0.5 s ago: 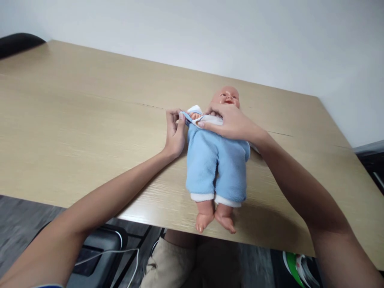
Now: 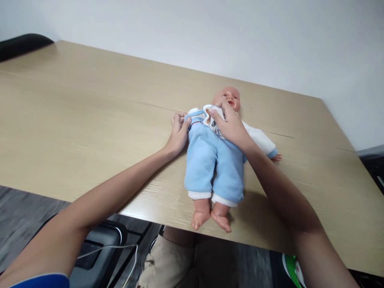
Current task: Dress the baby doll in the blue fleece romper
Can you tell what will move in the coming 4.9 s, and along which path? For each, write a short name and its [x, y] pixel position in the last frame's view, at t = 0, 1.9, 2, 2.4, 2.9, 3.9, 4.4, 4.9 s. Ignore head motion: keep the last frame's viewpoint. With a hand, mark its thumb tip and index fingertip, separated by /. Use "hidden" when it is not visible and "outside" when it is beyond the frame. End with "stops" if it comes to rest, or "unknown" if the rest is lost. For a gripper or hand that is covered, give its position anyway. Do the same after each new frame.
left hand: [190, 114]/[187, 120] [203, 119]/[200, 115] [200, 121]/[199, 114] [198, 118]/[199, 115] [197, 119]/[196, 114] [194, 118]/[188, 106] [179, 128]/[180, 119] [189, 124]/[185, 109]

